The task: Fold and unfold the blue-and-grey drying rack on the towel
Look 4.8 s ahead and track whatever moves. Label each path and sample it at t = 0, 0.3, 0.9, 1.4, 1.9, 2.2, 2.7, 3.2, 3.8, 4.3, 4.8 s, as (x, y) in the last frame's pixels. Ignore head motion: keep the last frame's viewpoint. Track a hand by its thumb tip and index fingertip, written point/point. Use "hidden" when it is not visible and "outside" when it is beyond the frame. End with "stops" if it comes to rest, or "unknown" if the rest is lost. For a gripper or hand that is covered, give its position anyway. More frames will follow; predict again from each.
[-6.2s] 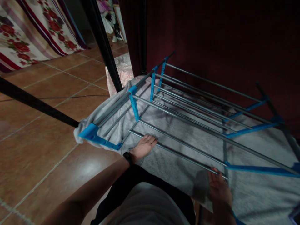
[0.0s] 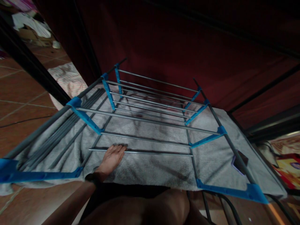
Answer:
grey metal rod: (142, 152) (140, 152) (143, 151) (143, 151) (142, 148) (143, 148) (140, 148) (142, 148) (152, 152) (156, 154) (155, 157)
left hand: (122, 152)/(127, 148) (120, 153)/(126, 147) (122, 151)/(124, 148) (122, 153)/(124, 151) (122, 151)/(123, 146) (121, 151)/(121, 148) (121, 150)/(122, 147) (121, 151)/(123, 146) (116, 149)/(119, 146) (119, 151)/(122, 147) (120, 149)/(122, 149)

